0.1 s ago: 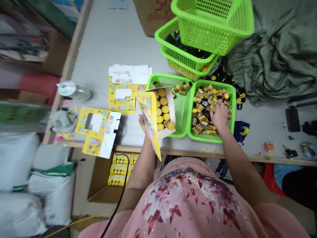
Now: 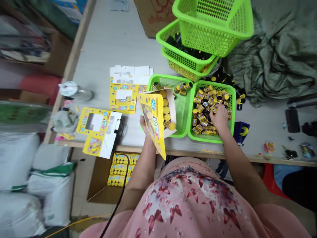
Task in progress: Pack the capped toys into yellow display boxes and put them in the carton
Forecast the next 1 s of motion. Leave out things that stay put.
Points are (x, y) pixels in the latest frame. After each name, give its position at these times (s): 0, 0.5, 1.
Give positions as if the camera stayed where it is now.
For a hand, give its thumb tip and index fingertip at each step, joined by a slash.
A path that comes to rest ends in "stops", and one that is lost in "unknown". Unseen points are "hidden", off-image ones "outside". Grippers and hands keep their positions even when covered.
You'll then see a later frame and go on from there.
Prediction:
left hand: (141, 114)/(155, 106) (148, 116)/(160, 108) (147, 119)/(154, 111)
right hand: (212, 111)/(214, 106) (195, 123)/(196, 121) (198, 131)/(197, 124)

